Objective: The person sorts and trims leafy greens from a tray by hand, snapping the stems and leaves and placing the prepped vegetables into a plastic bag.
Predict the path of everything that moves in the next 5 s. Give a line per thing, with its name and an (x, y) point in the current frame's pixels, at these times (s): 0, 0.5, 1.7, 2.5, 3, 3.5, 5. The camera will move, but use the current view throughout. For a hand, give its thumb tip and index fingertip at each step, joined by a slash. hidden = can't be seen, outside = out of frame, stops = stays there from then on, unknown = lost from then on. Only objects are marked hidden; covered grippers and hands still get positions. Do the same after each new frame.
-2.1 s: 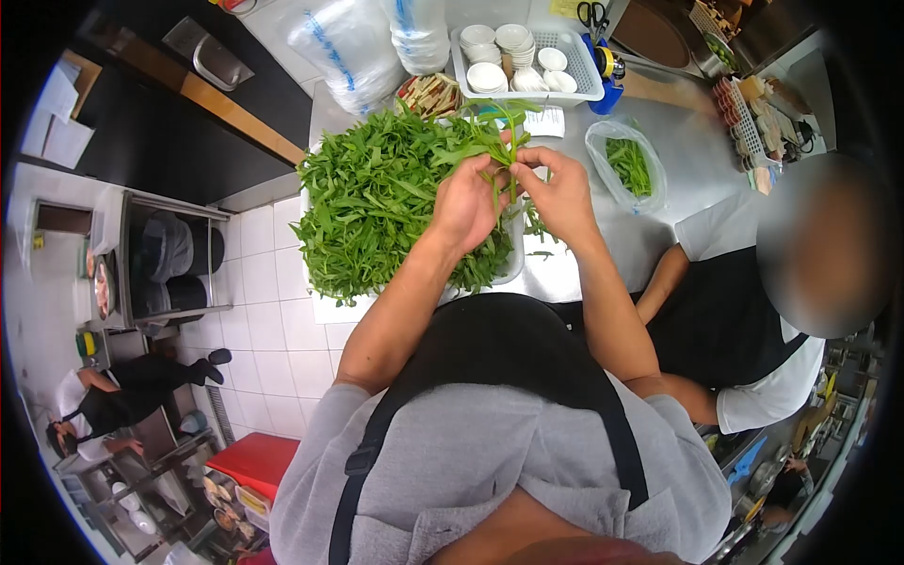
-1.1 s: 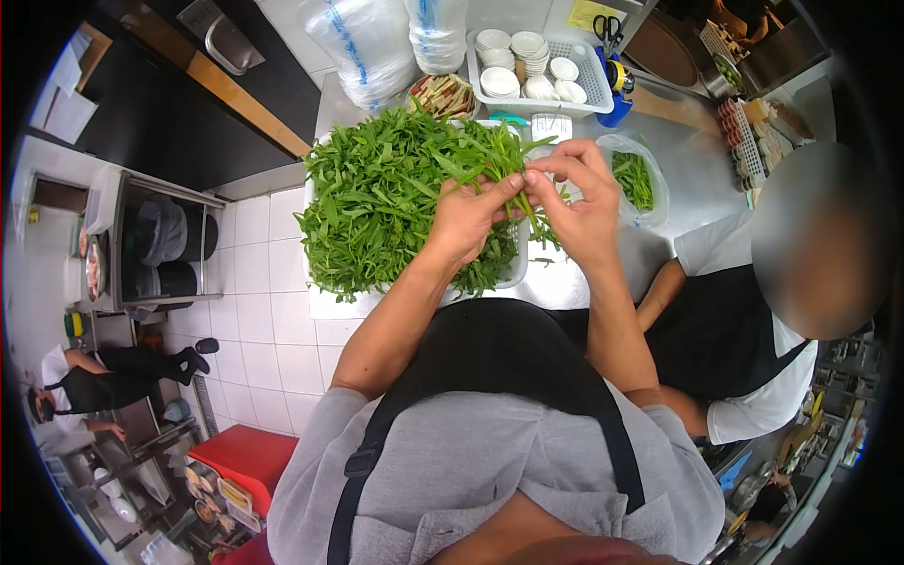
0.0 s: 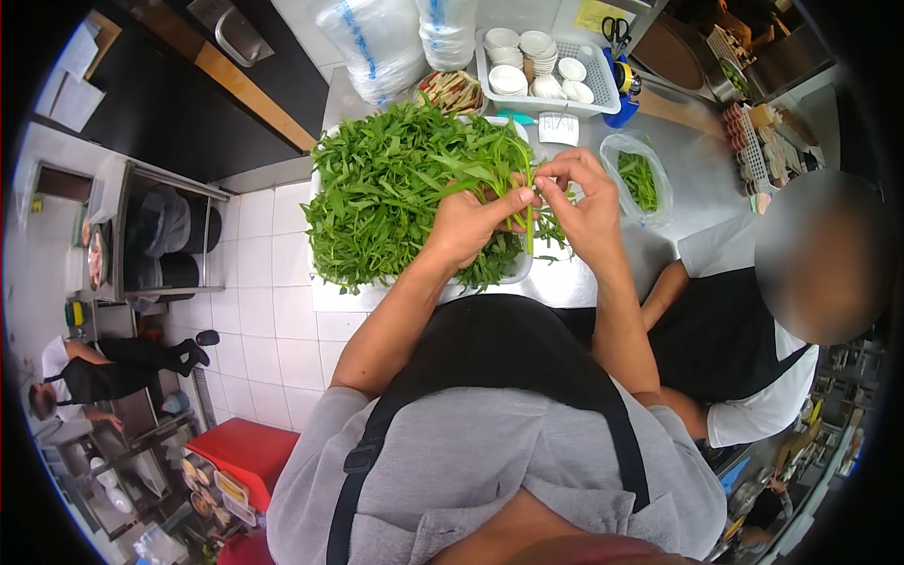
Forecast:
bunch of leafy green stems: (504, 169) (495, 171) (502, 160) (620, 165) (621, 166) hidden hidden
left hand: (528, 194)/(528, 186) (522, 190)/(516, 184) (522, 167)/(529, 161) (614, 148)/(616, 143) (628, 163)/(646, 148) (459, 228)/(463, 217) (465, 215)/(468, 204)
right hand: (541, 184)/(542, 174) (530, 185)/(528, 173) (519, 205)/(517, 169) (635, 177)/(634, 169) (630, 165)/(628, 162) (542, 208)/(543, 203) (636, 194)/(637, 184)

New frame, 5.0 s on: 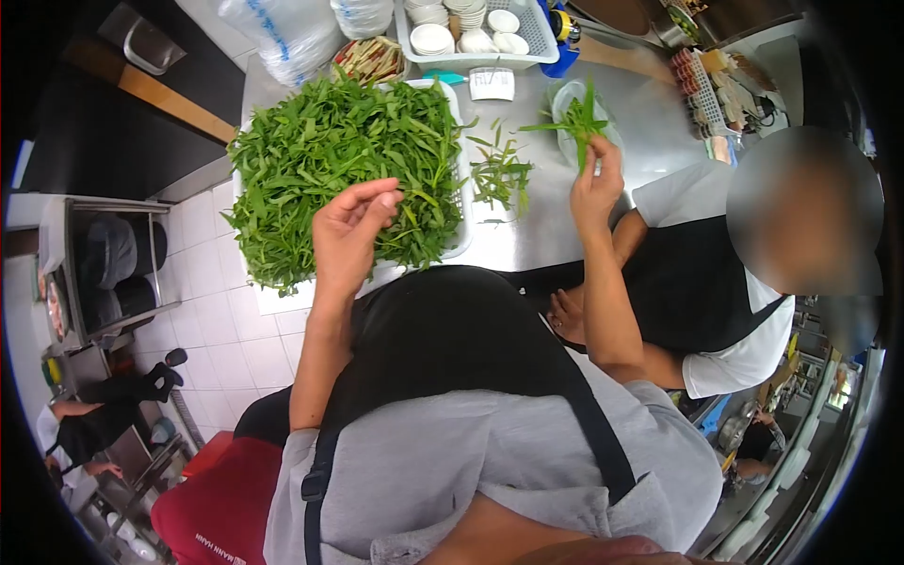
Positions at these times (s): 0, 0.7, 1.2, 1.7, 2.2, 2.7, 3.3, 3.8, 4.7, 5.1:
handful of leafy green sprigs: hidden hidden hidden hidden hidden hidden hidden (355, 148) (404, 133) (412, 107)
left hand: (390, 196)/(393, 182) (419, 240)/(418, 231) (445, 239)/(446, 228) (563, 121)/(563, 113) (503, 161)/(512, 135) (387, 224)/(391, 205) (380, 212)/(376, 203) (330, 202)/(323, 188) stops
right hand: (584, 147)/(584, 136) (430, 181)/(433, 172) (465, 168)/(459, 154) (598, 141)/(600, 133) (583, 147)/(584, 131) (422, 189)/(415, 165) (433, 214)/(431, 193) (370, 150)/(366, 121) (435, 139)/(434, 129) (428, 117)/(430, 108)

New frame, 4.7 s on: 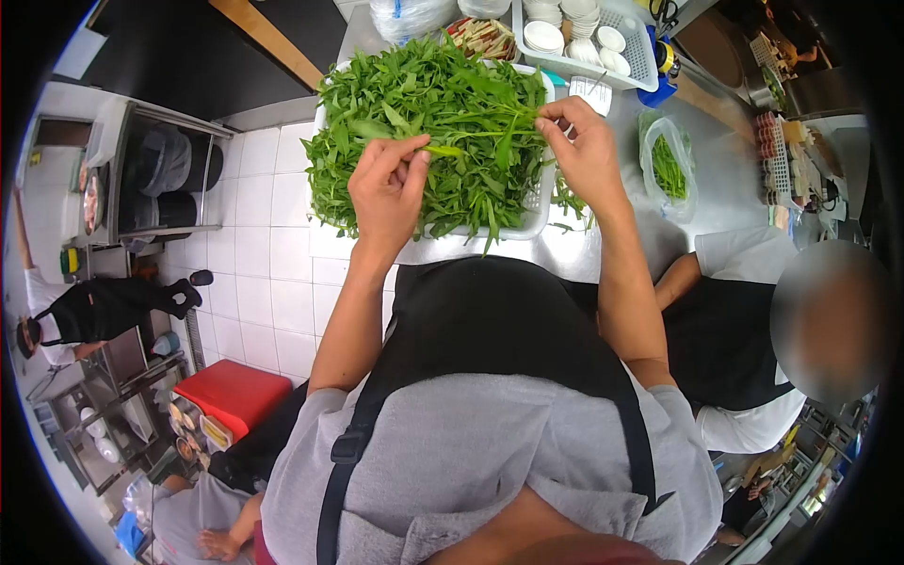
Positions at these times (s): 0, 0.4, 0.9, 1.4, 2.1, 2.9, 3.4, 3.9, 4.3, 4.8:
handful of leafy green sprigs: (511, 113) (523, 90) (501, 106) (489, 116) (570, 116) (599, 156) (620, 150) (587, 149) (572, 104) (534, 119)
long-leaved green stalk: hidden hidden hidden hidden (433, 129) (473, 121) (497, 134) (513, 146) (492, 135) (464, 121)
left hand: (424, 155)/(427, 139) (429, 158)/(428, 136) (486, 147)/(479, 121) (480, 147)/(469, 124) (472, 151)/(457, 141) (505, 144)/(491, 132) (519, 160)/(509, 149) (531, 187)/(526, 186) (489, 157)/(481, 155) (480, 120)/(487, 134)
right hand: (540, 127)/(541, 118) (537, 105)/(539, 97) (527, 121)/(521, 107) (514, 138)/(507, 126) (552, 131)/(539, 130) (597, 158)/(598, 160) (623, 156)/(599, 140) (576, 166)/(549, 148) (548, 134)/(553, 130) (525, 140)/(520, 130)

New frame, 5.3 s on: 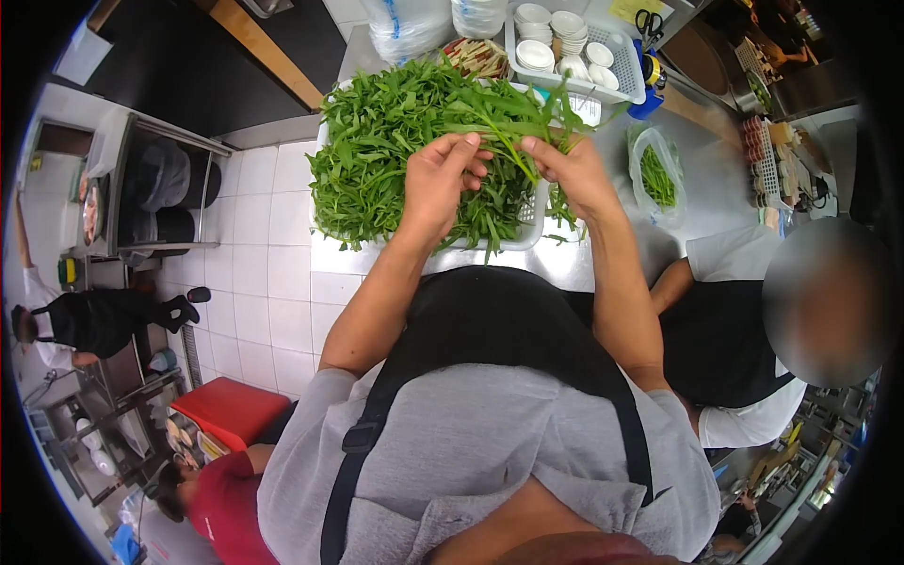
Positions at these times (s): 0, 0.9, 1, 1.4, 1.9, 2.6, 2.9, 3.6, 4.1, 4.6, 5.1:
handful of leafy green sprigs: (544, 127) (552, 150) (551, 142) (614, 170) (610, 189) (613, 204) (686, 235) (645, 152) hidden hidden hidden
long-leaved green stalk: (497, 136) (502, 147) (496, 145) (499, 134) (569, 163) (597, 188) hidden hidden hidden hidden hidden
left hand: (474, 137)/(484, 140) (502, 152)/(515, 147) (497, 150)/(511, 145) (510, 142)/(521, 140) (567, 164)/(571, 160) (606, 205)/(607, 195) (640, 163)/(639, 150) (662, 155)/(675, 135) (654, 182)/(675, 164) (653, 216)/(669, 187) (689, 299)/(704, 280)
right hand: (523, 144)/(517, 138) (532, 167)/(521, 172) (535, 160)/(528, 165) (596, 177)/(586, 179) (594, 195)/(586, 202) (598, 220)/(589, 218) (672, 240)/(660, 237) (653, 161)/(656, 157) (740, 278)/(743, 289) (700, 334)/(704, 329) (631, 342)/(631, 338)

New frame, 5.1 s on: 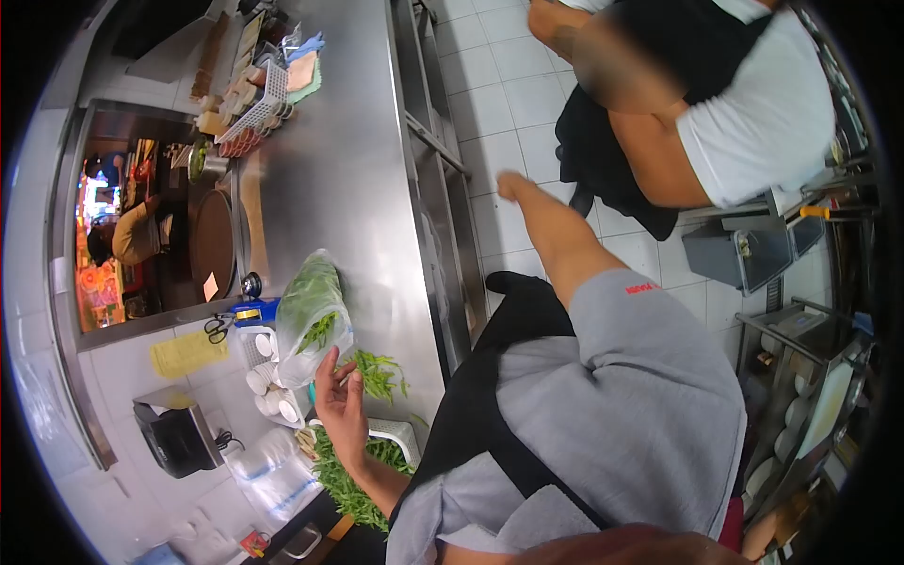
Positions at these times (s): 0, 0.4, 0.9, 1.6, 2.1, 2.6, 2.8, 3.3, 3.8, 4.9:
small bundle of leafy greens: hidden hidden hidden hidden hidden hidden hidden (337, 477) (335, 500) (342, 492)
left hand: (356, 374)/(335, 350) (425, 394)/(403, 369) (473, 343)/(448, 321) (499, 385)/(491, 383) (528, 442)/(530, 445) (409, 483)/(403, 481) (404, 482)/(399, 481) (366, 495)/(363, 492) (335, 500)/(335, 495) (332, 489)/(337, 486)
right hand: (509, 198)/(506, 196) (608, 307)/(608, 302) (533, 220)/(533, 217) (484, 318)/(488, 318) (448, 215)/(438, 207) (431, 389)/(431, 385) (381, 437)/(380, 433) (344, 473)/(344, 463) (326, 471)/(329, 469) (330, 468)/(330, 466)

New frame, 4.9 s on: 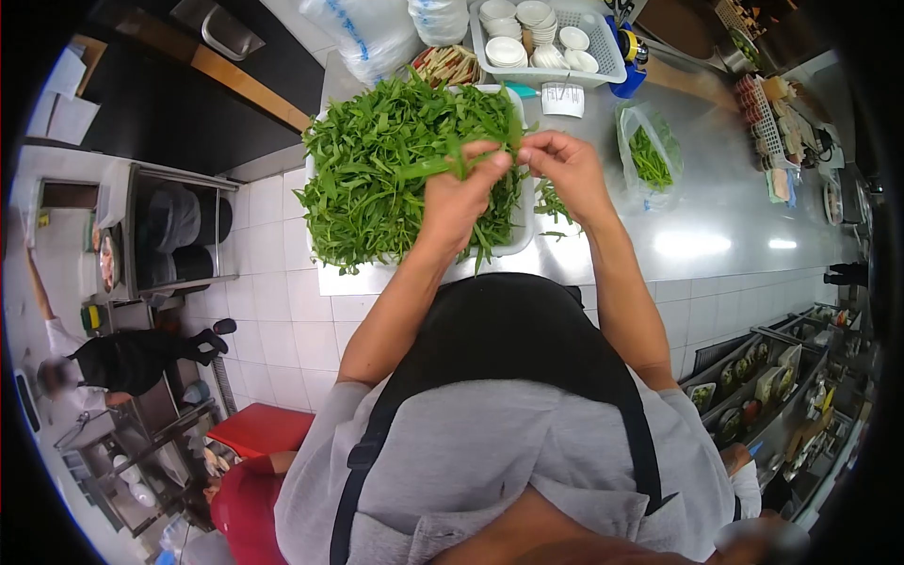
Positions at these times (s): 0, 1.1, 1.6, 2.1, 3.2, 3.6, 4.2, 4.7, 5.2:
small bundle of leafy greens: (463, 158) (412, 153) (391, 165) (401, 172) (462, 136) (400, 133) (380, 161) (371, 137) (375, 126)
thin leafy green stem: hidden hidden hidden hidden hidden (490, 157) (458, 111) hidden hidden
left hand: (493, 153)/(492, 160) (444, 133)/(448, 159) (414, 143)/(433, 153) (428, 157)/(445, 162) (500, 150)/(496, 137) (418, 125)/(420, 123) (416, 133)/(424, 126) (383, 119)/(401, 115) (394, 108)/(405, 113)
right hand: (522, 153)/(516, 147) (515, 146)/(516, 127) (523, 145)/(524, 133) (518, 159)/(516, 137) (522, 131)/(511, 124) (518, 130)/(516, 109) (494, 136)/(489, 140) (558, 184)/(560, 177) (644, 284)/(643, 278)

